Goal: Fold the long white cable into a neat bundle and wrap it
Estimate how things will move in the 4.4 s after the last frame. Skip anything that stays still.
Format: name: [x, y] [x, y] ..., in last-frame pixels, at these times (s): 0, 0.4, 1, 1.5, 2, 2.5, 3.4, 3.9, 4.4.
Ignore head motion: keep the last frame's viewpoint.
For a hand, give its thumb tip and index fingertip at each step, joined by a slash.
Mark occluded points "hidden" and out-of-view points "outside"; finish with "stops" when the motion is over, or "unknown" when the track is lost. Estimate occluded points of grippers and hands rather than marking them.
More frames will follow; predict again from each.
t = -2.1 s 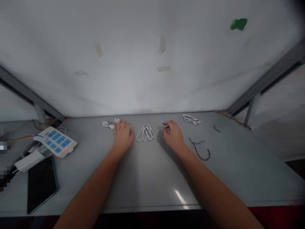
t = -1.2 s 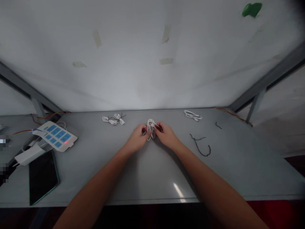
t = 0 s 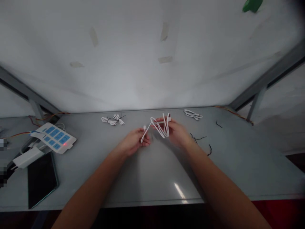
long white cable: [160, 127] [152, 125] [151, 130] [150, 129] [151, 133] [151, 133] [152, 136] [151, 135] [150, 133]
left hand: [149, 130]/[147, 133] [117, 119]/[113, 120] [92, 112]/[96, 115] [136, 124]/[137, 123] [148, 132]/[150, 131] [144, 129]/[145, 128] [148, 131]/[150, 131] [152, 131]/[154, 128] [149, 128]/[149, 134]
right hand: [162, 121]/[158, 122] [186, 116]/[183, 116] [205, 108]/[201, 113] [163, 125]/[161, 125] [155, 133]/[150, 132] [156, 130]/[154, 128] [150, 134]/[151, 133] [153, 126]/[152, 131] [151, 128]/[149, 129]

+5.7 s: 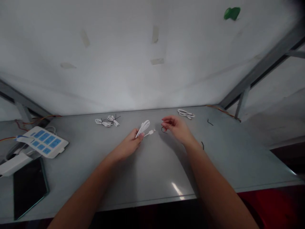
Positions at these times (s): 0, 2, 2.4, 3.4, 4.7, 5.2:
long white cable: [143, 129] [146, 127] [144, 130] [141, 131] [142, 135] [142, 139]
black twist tie: [163, 129] [141, 126] [139, 127] hidden [144, 133] [144, 137]
right hand: [163, 124]/[163, 121] [149, 131]/[148, 134] [146, 134]/[144, 135] [148, 130]/[147, 132] [148, 133]/[144, 131] [148, 136]/[145, 139]

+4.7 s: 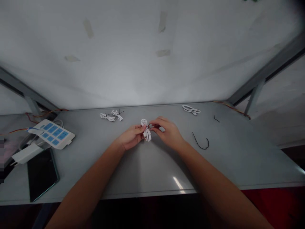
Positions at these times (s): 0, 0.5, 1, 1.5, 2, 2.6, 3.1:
long white cable: [146, 130] [146, 134] [148, 133] [147, 134] [153, 133] [150, 130] [154, 132]
left hand: [148, 126]/[148, 131] [150, 131]/[150, 133] [152, 131]/[152, 132] [151, 133]/[151, 133] [150, 132]/[157, 131] [148, 123]/[150, 135] [150, 132]/[156, 129]
right hand: [152, 128]/[148, 126] [151, 131]/[149, 134] [152, 132]/[150, 133] [152, 134]/[150, 136] [153, 129]/[155, 132] [153, 132]/[153, 135] [153, 130]/[155, 132]

